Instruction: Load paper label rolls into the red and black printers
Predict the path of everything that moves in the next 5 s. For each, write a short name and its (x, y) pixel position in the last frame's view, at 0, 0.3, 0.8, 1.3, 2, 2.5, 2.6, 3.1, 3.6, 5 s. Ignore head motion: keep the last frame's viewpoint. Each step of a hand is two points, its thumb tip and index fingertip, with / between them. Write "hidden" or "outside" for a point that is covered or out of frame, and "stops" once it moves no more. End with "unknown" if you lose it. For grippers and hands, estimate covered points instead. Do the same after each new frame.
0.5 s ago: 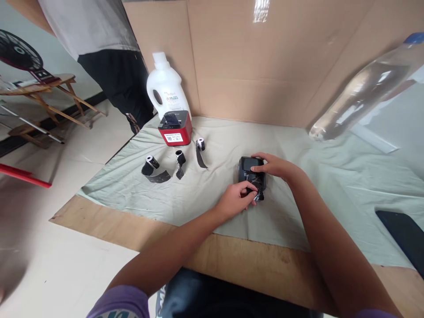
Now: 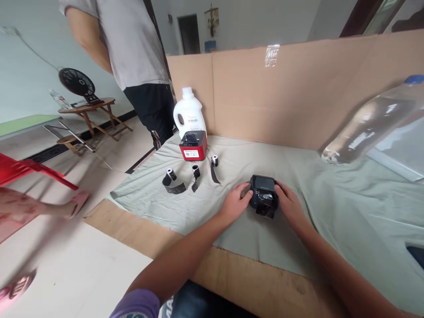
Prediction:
black label printer: (263, 194) (262, 194) (263, 195) (283, 180) (347, 180) (344, 176) stops
red label printer with black lid: (193, 146) (193, 146) (193, 146) (193, 146) (193, 146) (193, 146) (193, 146) (192, 146) (191, 138) (261, 183)
left hand: (251, 191)/(251, 184) (253, 193)/(251, 184) (253, 194)/(252, 185) (277, 179)/(274, 171) (347, 176)/(339, 169) (304, 174)/(299, 163) (246, 156)/(245, 145) (183, 140)/(186, 141) (178, 132)/(183, 131) (251, 188)/(247, 170)
right hand: (274, 184)/(270, 179) (277, 193)/(273, 184) (277, 193)/(273, 183) (304, 174)/(290, 173) unknown

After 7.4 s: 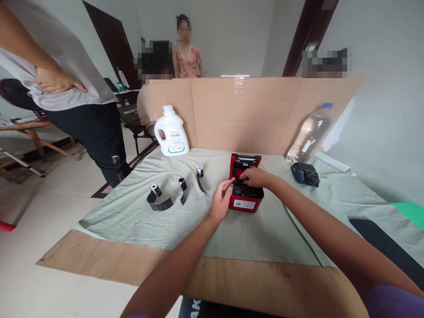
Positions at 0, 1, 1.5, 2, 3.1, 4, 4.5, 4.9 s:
red label printer with black lid: (245, 188) (241, 188) (241, 183) (241, 178) (246, 184) stops
label roll with long wide black strip: (156, 196) (156, 196) (156, 196) (157, 194) (224, 190) (244, 193) stops
white label roll with short black strip: hidden (162, 180) (167, 189) (175, 186) stops
left hand: (231, 186)/(234, 182) (232, 187)/(234, 191) unknown
right hand: (245, 182)/(241, 183) (170, 176)/(162, 174) (172, 188)/(164, 186) (159, 191)/(154, 188) (230, 184)/(227, 176) (248, 178)/(244, 176) (247, 175)/(247, 178) (256, 159)/(257, 157)

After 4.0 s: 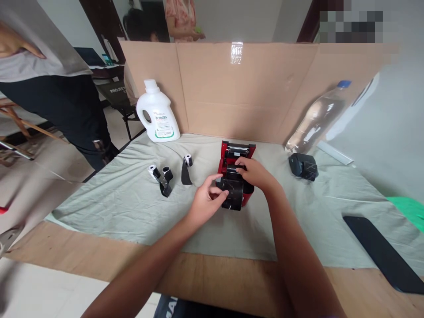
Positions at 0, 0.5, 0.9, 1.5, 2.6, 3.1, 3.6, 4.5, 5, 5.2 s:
left hand: (228, 191)/(224, 177) (224, 197)/(233, 189) (225, 198)/(235, 193) (226, 194)/(237, 188) (227, 200)/(238, 194) (224, 195)/(231, 182) (222, 191)/(228, 175) (220, 184)/(227, 177) stops
right hand: (239, 170)/(234, 167) (238, 166)/(237, 170) (248, 148)/(250, 146) (253, 153)/(247, 156) (252, 170)/(251, 164) (250, 174)/(246, 167) stops

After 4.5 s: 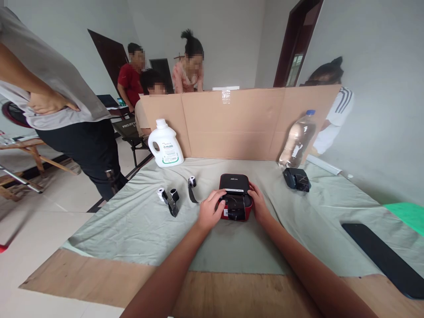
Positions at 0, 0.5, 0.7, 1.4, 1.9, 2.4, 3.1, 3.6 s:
black label printer: (296, 179) (296, 179) (296, 179) (296, 179) (296, 179) (296, 179) (294, 177) (258, 188)
red label printer with black lid: (235, 197) (235, 197) (235, 196) (235, 196) (174, 161) (169, 168) stops
left hand: (222, 200)/(227, 194) (222, 200)/(226, 191) (221, 200)/(226, 192) (222, 198)/(223, 184) (163, 160)/(166, 153) (161, 168)/(164, 162) (237, 238)/(244, 226) (249, 257)/(257, 232)
right hand: (248, 190)/(246, 181) (248, 190)/(246, 181) (248, 191)/(245, 182) (244, 212)/(244, 189) (177, 166)/(179, 153) (171, 173)/(172, 166) (289, 178)/(304, 173) (251, 189)/(258, 175)

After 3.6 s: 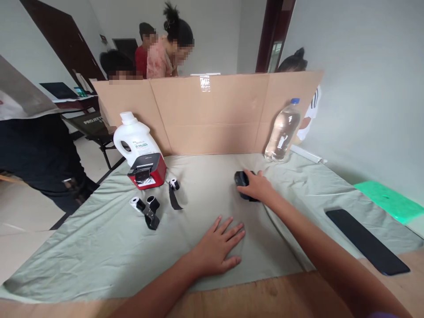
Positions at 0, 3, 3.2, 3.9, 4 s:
black label printer: (246, 185) (223, 195) stops
left hand: (241, 265)/(247, 234) (214, 192)/(210, 196) (215, 192)/(209, 196) (214, 177)/(215, 181) (214, 175)/(216, 179)
right hand: (239, 187)/(246, 171) (236, 179)/(230, 181) stops

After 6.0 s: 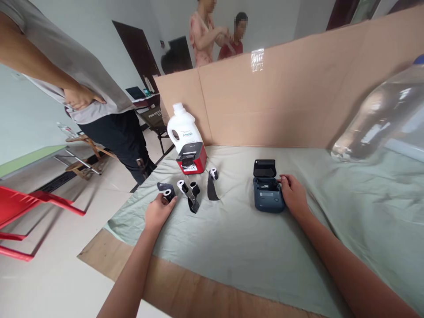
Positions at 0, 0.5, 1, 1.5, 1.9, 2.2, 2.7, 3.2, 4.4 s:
black label printer: (268, 190) (269, 188) (268, 188) (267, 188) (271, 190) (278, 189) (269, 190) (269, 190) (265, 186)
white label roll with short black strip: (184, 189) (184, 189) (187, 191) (180, 177) (245, 179) (274, 192) (274, 199) (270, 198) (267, 197)
left hand: (176, 198)/(168, 202) (172, 198)/(166, 201) (186, 182)/(184, 178) (182, 173)/(182, 162) (244, 168)/(241, 158) (281, 181)/(281, 169) (289, 213)/(285, 215) (279, 209)/(275, 214) (275, 207)/(265, 194)
right hand: (282, 178)/(278, 176) (281, 177)/(278, 176) (281, 177)/(278, 176) (281, 177)/(278, 175) (284, 166)/(272, 165) (281, 165)/(270, 168) (270, 171)/(269, 179) (269, 183)/(265, 177) (267, 179)/(262, 179)

